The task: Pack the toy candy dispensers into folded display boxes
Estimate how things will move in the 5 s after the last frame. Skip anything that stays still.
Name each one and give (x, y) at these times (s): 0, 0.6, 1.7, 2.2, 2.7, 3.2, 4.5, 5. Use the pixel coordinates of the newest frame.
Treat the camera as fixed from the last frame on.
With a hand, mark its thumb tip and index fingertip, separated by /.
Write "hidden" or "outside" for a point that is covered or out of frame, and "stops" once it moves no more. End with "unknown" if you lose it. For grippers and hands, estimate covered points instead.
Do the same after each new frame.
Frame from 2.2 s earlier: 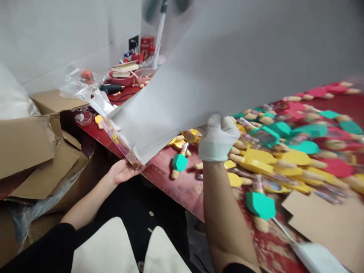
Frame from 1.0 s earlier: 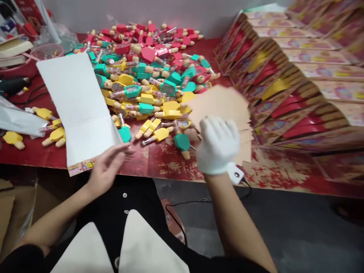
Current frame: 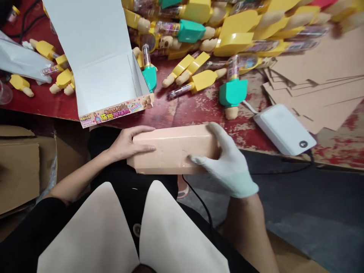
printed display box with white interior: (102, 61) (102, 61) (102, 61) (102, 61) (102, 61) (102, 61) (159, 64) (169, 53)
brown cardboard insert: (171, 149) (182, 145) (270, 60) hidden hidden (110, 111) (146, 131) (133, 116)
left hand: (157, 151)/(155, 132) (162, 154)/(145, 112) (213, 86)/(188, 45) (227, 71)/outside (67, 71)/outside (124, 150)/(86, 116) (122, 156)/(94, 128) (121, 131)/(96, 107)
right hand: (189, 153)/(210, 126) (219, 139)/(223, 136) (209, 124)/(254, 86) (239, 101)/(258, 50) unknown

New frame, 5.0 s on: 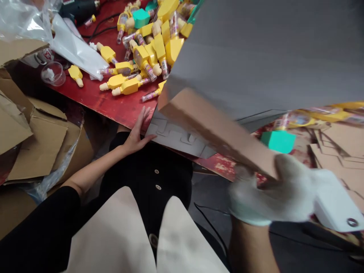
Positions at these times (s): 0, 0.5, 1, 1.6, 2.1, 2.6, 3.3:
printed display box with white interior: (233, 83) (223, 82) (218, 81) (218, 81) (220, 73) (171, 54) (111, 32)
brown cardboard insert: (219, 133) (194, 130) (185, 122) (180, 130) (182, 123) (154, 119) (127, 115)
left hand: (155, 139)/(142, 110) (154, 128)/(146, 105) (153, 123)/(147, 100) (161, 127)/(161, 107) (158, 108)/(156, 93) unknown
right hand: (232, 162)/(272, 152) (219, 151)/(223, 135) (213, 138)/(214, 121) (196, 120)/(192, 117) (167, 134)/(171, 117) (105, 88)/(104, 73) (164, 108)/(162, 99)

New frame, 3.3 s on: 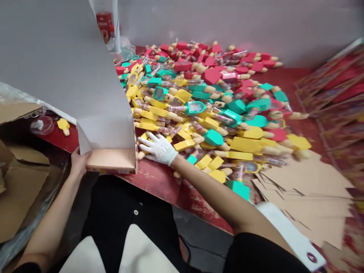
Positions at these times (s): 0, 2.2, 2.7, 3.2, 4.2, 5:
printed display box with white interior: (97, 106) hidden (114, 156) (105, 115) (100, 124) (112, 115)
brown cardboard insert: (111, 159) hidden hidden (114, 152) hidden (120, 161)
red candy dispenser: hidden hidden hidden (158, 151) (165, 159) (115, 144)
right hand: (142, 154)/(140, 146) (182, 95)/(186, 82) (150, 156)/(140, 146) unknown

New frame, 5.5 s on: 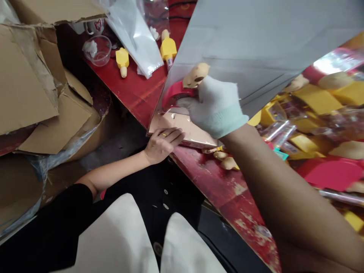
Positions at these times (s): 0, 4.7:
printed display box with white interior: (233, 53) outside
brown cardboard insert: (182, 129) (214, 120)
red candy dispenser: (181, 91) (187, 77)
left hand: (176, 140)/(185, 134) (224, 59)/(217, 6)
right hand: (177, 102)/(182, 94) (203, 75)/(198, 62)

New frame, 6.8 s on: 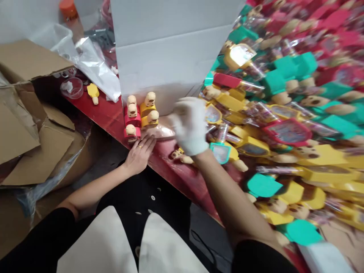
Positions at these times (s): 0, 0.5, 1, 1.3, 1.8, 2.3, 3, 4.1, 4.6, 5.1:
printed display box with white interior: (168, 61) (166, 76) stops
yellow candy dispenser: hidden (226, 116) (224, 145) (167, 132) (154, 116) (151, 116) stops
green candy dispenser: (220, 153) (220, 153) (220, 153) (220, 153) (218, 162) (218, 161) (171, 98) (158, 83) stops
green candy dispenser: hidden hidden hidden hidden hidden hidden hidden (176, 113) (170, 105) (163, 96)
green candy dispenser: hidden hidden hidden hidden hidden hidden hidden hidden (211, 49) (236, 85)
left hand: (153, 152)/(157, 140) (183, 149)/(191, 138) (184, 156)/(186, 140) (148, 129)/(159, 116) (164, 122)/(159, 90) (186, 155)/(182, 151) (159, 117)/(166, 94) (167, 101)/(174, 81) (166, 102)/(169, 89) (166, 97)/(172, 84)
right hand: (174, 115)/(176, 106) (208, 119)/(223, 108) (213, 149)/(225, 142) (166, 137)/(169, 127) (197, 149)/(209, 135) (219, 161)/(245, 134) (160, 104)/(163, 90) (179, 118)/(175, 114) (202, 52)/(204, 49) (220, 86)/(218, 83)

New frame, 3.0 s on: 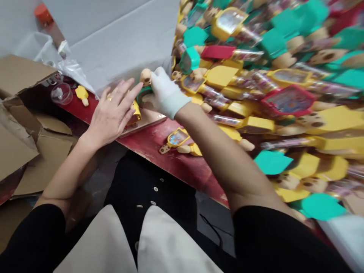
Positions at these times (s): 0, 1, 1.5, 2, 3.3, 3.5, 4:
green candy dispenser: (146, 91) (129, 78) stops
green candy dispenser: hidden (156, 104) (147, 98) (137, 91) stops
green candy dispenser: hidden hidden (188, 29) (212, 65) (144, 102) stops
red candy dispenser: hidden (252, 111) (252, 111) (252, 111) (219, 93) (248, 64) (159, 97)
left hand: (139, 112)/(143, 87) (144, 94)/(151, 72) (143, 96)/(147, 81) (143, 90)/(149, 75) (192, 117)/(183, 112) (171, 119)/(167, 103) (158, 143)/(161, 131)
right hand: (145, 97)/(146, 82) (166, 108)/(162, 105) (179, 34)/(182, 31) (195, 68)/(196, 65) (213, 100)/(224, 62) (218, 80)/(228, 67) (158, 102)/(155, 95)

